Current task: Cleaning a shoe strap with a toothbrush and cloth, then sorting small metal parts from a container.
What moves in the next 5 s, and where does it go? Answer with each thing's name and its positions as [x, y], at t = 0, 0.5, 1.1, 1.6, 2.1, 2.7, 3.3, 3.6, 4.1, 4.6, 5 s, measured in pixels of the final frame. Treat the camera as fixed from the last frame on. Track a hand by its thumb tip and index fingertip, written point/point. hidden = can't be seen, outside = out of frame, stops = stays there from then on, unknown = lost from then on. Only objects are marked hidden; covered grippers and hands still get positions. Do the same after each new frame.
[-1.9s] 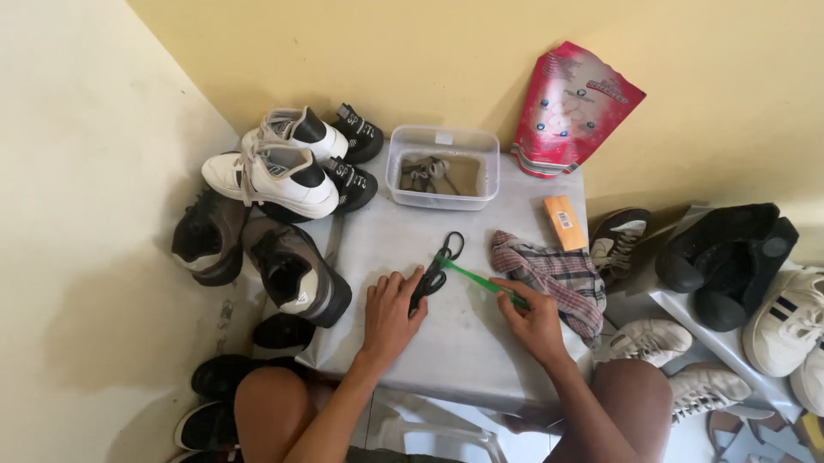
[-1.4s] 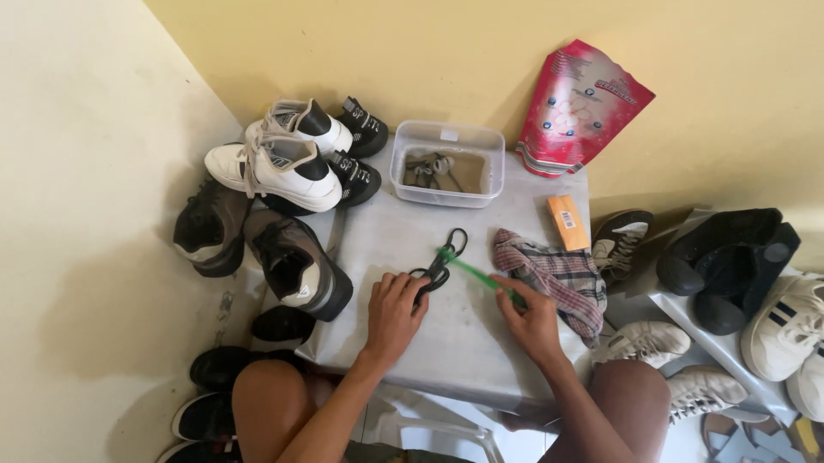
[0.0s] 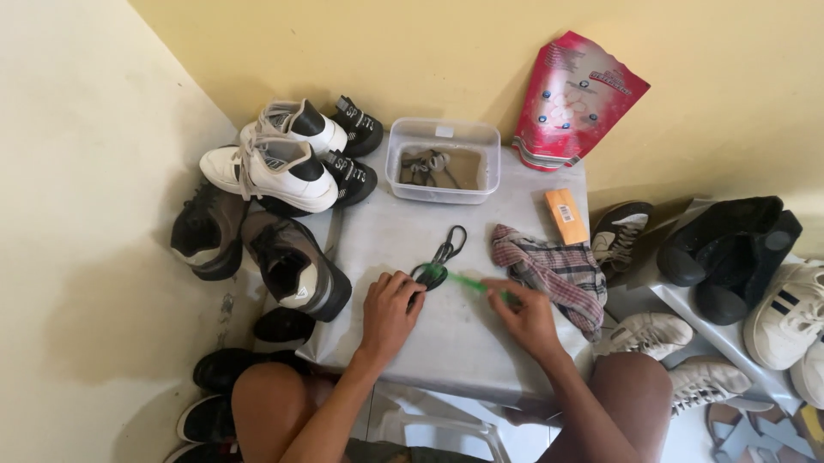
green toothbrush: [474, 286] [476, 283] [475, 280] [487, 271] [483, 270] [433, 239] [431, 242] [406, 272] [456, 271] [475, 278] [474, 270]
black shoelace: [436, 269] [432, 270] [432, 271] [429, 272] [423, 271] [420, 271] [426, 272] [419, 281] [425, 279] stops
left hand: [422, 293]/[423, 293] [418, 296]/[417, 298] [419, 295]/[416, 299] [411, 296]/[410, 299] [405, 301]/[404, 303] [405, 300]/[404, 301] [416, 296]/[416, 295] [421, 297]/[398, 277] [411, 297]/[408, 295] stops
right hand: [488, 293]/[483, 285] [493, 290]/[486, 283] [493, 291]/[486, 285] [503, 283]/[498, 271] [502, 279]/[498, 273] [457, 247]/[453, 224] [452, 251]/[445, 240] [427, 277]/[420, 266] [482, 287]/[474, 274] [491, 290]/[489, 288] [488, 288]/[486, 281]

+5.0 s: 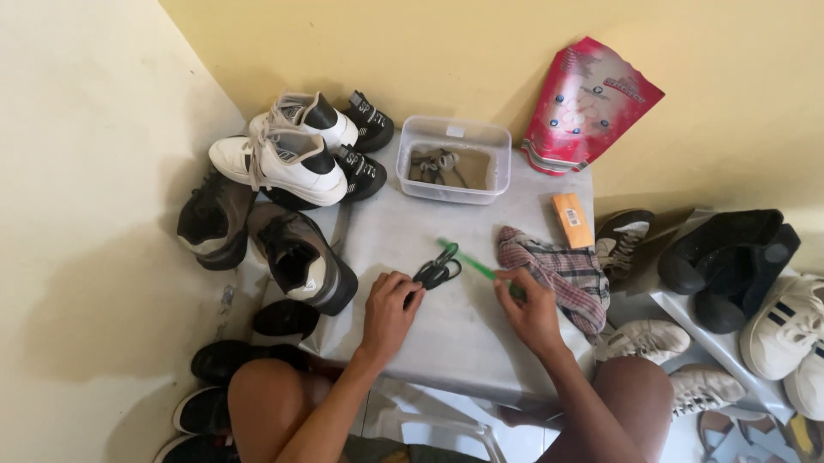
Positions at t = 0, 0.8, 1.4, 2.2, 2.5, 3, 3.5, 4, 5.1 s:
green toothbrush: [480, 268] [486, 274] [490, 267] [486, 278] [482, 272] [483, 273] [470, 288] [480, 273] [495, 272]
left hand: [421, 288]/[420, 288] [419, 286]/[421, 283] [420, 284]/[423, 284] [425, 281]/[425, 280] [425, 282]/[426, 269] [422, 284]/[421, 283] stops
right hand: [494, 286]/[493, 278] [502, 290]/[499, 280] [504, 281]/[500, 271] [500, 293]/[496, 284] [499, 290]/[496, 281] [501, 284]/[495, 279] [488, 298]/[484, 290] [495, 286]/[489, 279] [511, 283]/[510, 274]

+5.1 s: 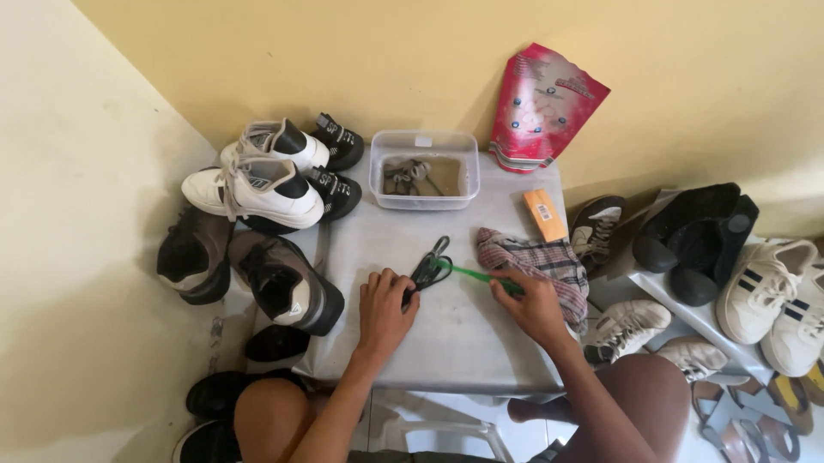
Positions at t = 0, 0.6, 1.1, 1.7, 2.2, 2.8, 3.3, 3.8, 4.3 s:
green toothbrush: [476, 275] [472, 271] [466, 284] [470, 277] [457, 291] [460, 290] [471, 267] [473, 257] [476, 259]
right hand: [492, 284]/[491, 276] [485, 282]/[485, 272] [487, 294]/[479, 281] [489, 290]/[483, 278] [478, 297]/[476, 292] [481, 292]/[477, 287] [487, 274]/[487, 273] [486, 267]/[486, 266] [491, 268]/[487, 265]

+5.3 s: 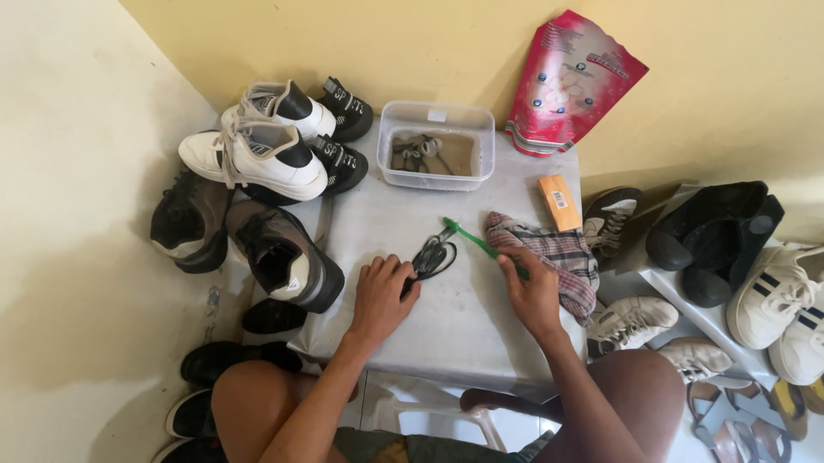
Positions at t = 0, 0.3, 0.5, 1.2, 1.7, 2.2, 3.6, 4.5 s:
green toothbrush: [485, 247] [483, 249] [481, 253] [477, 270] [474, 273] [476, 265] [473, 254] [490, 254]
right hand: [500, 257]/[495, 252] [496, 259]/[495, 255] [497, 261]/[496, 259] [494, 271]/[490, 269] [491, 273]/[489, 271] [491, 270]/[490, 267] [493, 268]/[493, 265] [505, 264]/[507, 262]

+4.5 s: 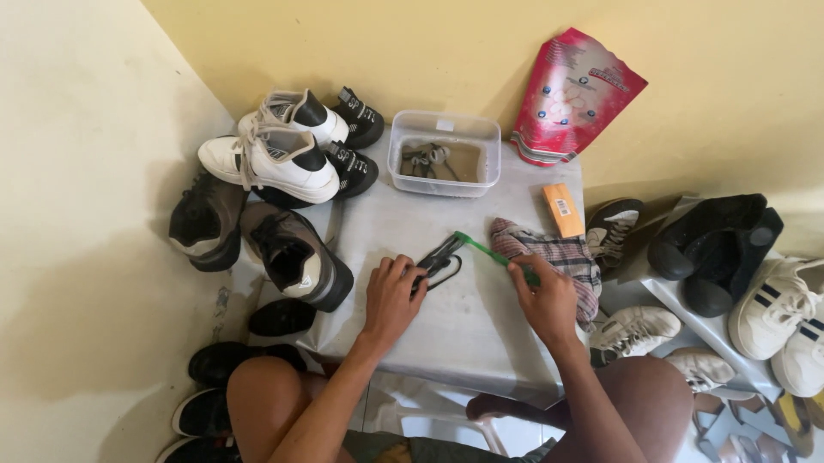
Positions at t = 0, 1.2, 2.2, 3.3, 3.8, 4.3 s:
green toothbrush: [496, 257] [498, 257] [495, 263] [438, 267] [467, 251] [459, 256]
left hand: [425, 281]/[423, 279] [421, 279]/[426, 275] [397, 254]/[401, 250] [416, 281]/[410, 282] [411, 281]/[410, 281] [418, 276]/[414, 278]
right hand: [510, 267]/[512, 265] [511, 266]/[514, 268] [515, 280]/[519, 281] [455, 287]/[453, 280] [476, 274]/[476, 273] [463, 281]/[468, 277]

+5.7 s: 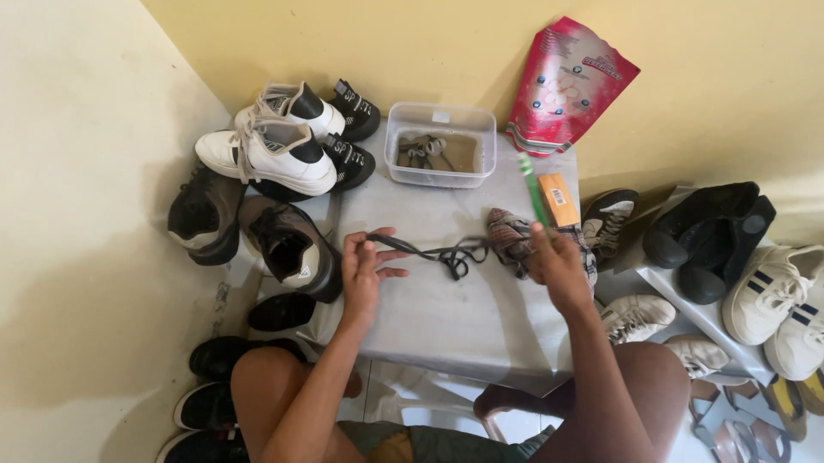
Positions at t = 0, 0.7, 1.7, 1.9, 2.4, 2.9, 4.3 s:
green toothbrush: [537, 201] [663, 223] [685, 216] [692, 217] [516, 238] [480, 243] [477, 242]
black shoelace: [452, 255] [485, 253] [483, 251] [477, 263] [470, 270] [446, 263] [448, 271]
left hand: [366, 240]/[373, 240] [350, 238]/[360, 238] [371, 233]/[376, 233] [370, 232]/[374, 233] [443, 270]/[433, 260] [468, 273]/[467, 268] [450, 270]/[460, 258]
right hand: [536, 224]/[529, 247] [619, 220]/[608, 252] [674, 222]/[643, 249] [674, 220]/[636, 244] [525, 258]/[516, 260] [474, 278]/[476, 270] [465, 275]/[466, 274]

